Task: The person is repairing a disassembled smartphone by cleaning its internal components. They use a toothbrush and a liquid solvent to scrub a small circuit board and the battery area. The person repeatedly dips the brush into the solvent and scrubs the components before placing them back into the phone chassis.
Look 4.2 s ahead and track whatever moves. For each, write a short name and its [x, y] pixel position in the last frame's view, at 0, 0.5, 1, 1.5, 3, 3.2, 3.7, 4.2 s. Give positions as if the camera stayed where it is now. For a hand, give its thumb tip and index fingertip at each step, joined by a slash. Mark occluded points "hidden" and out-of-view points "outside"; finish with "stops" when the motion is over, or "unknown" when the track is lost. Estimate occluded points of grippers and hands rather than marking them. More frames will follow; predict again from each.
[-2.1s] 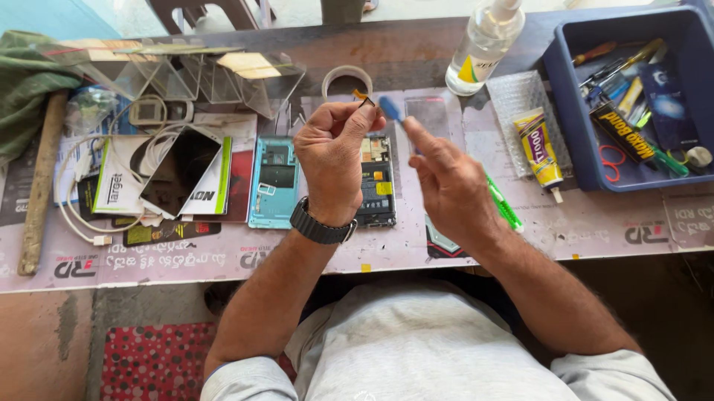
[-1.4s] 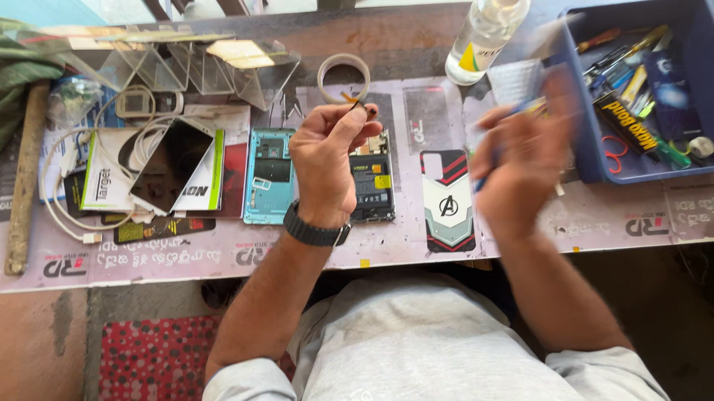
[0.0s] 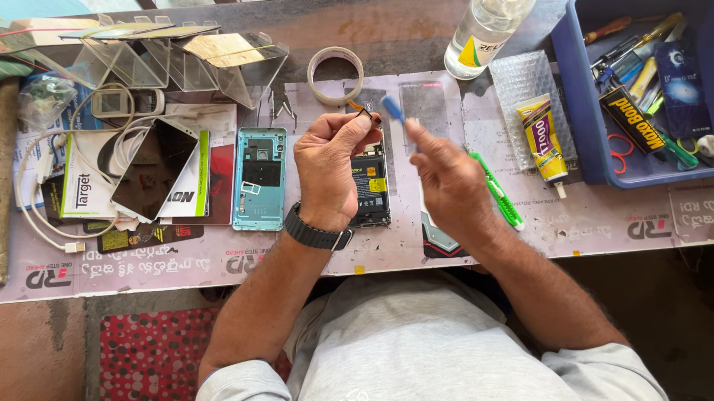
blue toothbrush: [411, 134] [405, 136] [401, 147] [393, 153] [406, 149] [409, 131] [402, 137] [391, 174]
small circuit part with orange flex cable: [364, 113] [364, 126] [359, 127] [360, 131] [353, 147] [369, 149] [379, 162] [362, 161]
left hand: [361, 121]/[360, 119] [364, 132]/[363, 131] [356, 135]/[357, 132] [358, 142]/[362, 138] [350, 154]/[354, 151] [362, 159]/[364, 153] [364, 167]/[372, 160] [356, 162]/[358, 161]
right hand: [412, 163]/[408, 125] [408, 170]/[398, 132] [409, 174]/[399, 136] [411, 177]/[398, 140] [410, 172]/[400, 137] [396, 170]/[405, 110] [387, 163]/[390, 115] [397, 198]/[388, 159]

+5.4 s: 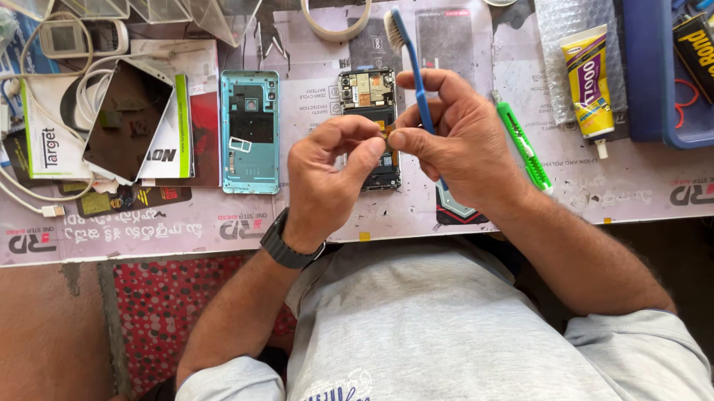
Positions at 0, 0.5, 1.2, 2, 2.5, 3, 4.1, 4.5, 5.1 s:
blue toothbrush: [422, 98] [399, 142] [430, 105] [475, 81] [480, 124] [457, 143] stops
small circuit part with orange flex cable: [386, 135] [368, 137] [342, 121] [372, 147] [381, 143] hidden hidden hidden [356, 166]
clear solvent bottle with yellow label: [501, 2] [501, 2] [501, 2] [501, 2] [501, 2] outside outside [471, 11] [451, 35]
left hand: [375, 144]/[373, 129] [356, 129]/[354, 131] [337, 124]/[339, 125] [371, 148]/[367, 149] [378, 147]/[377, 138] [359, 160]/[346, 132] [368, 135]/[325, 110] [368, 135]/[327, 116] [363, 202]/[333, 139]
right hand: [395, 136]/[400, 83] [406, 166]/[399, 129] [434, 135]/[432, 107] [471, 108]/[477, 82] [472, 115]/[491, 100] outside [489, 12]/outside [482, 0]/outside [396, 98]/[376, 58]

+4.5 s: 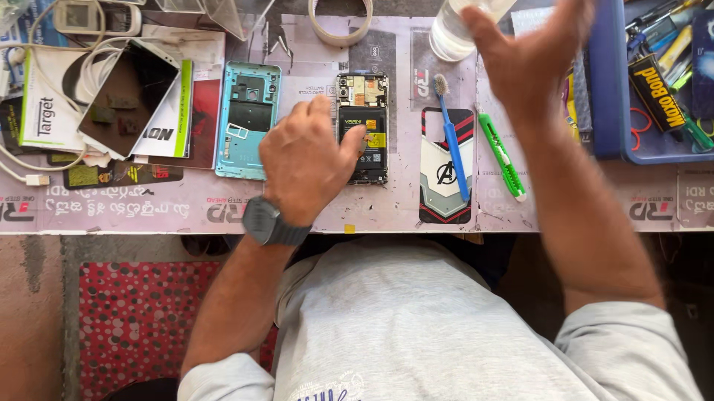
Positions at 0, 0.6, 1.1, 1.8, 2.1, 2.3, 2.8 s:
clear solvent bottle with yellow label: [469, 22] [449, 41] stops
left hand: [364, 133]/[326, 112] [354, 198]/[331, 133] [354, 194]/[327, 130] [351, 180]/[328, 110] [348, 128]/[333, 94] [349, 134]/[353, 117] [348, 136]/[352, 117]
right hand: [477, 18]/outside [392, 102]/[376, 62] [377, 89]/[365, 56] [380, 115]/[367, 63] [375, 114]/[359, 48] [376, 111]/[377, 66] [378, 174]/[359, 164]

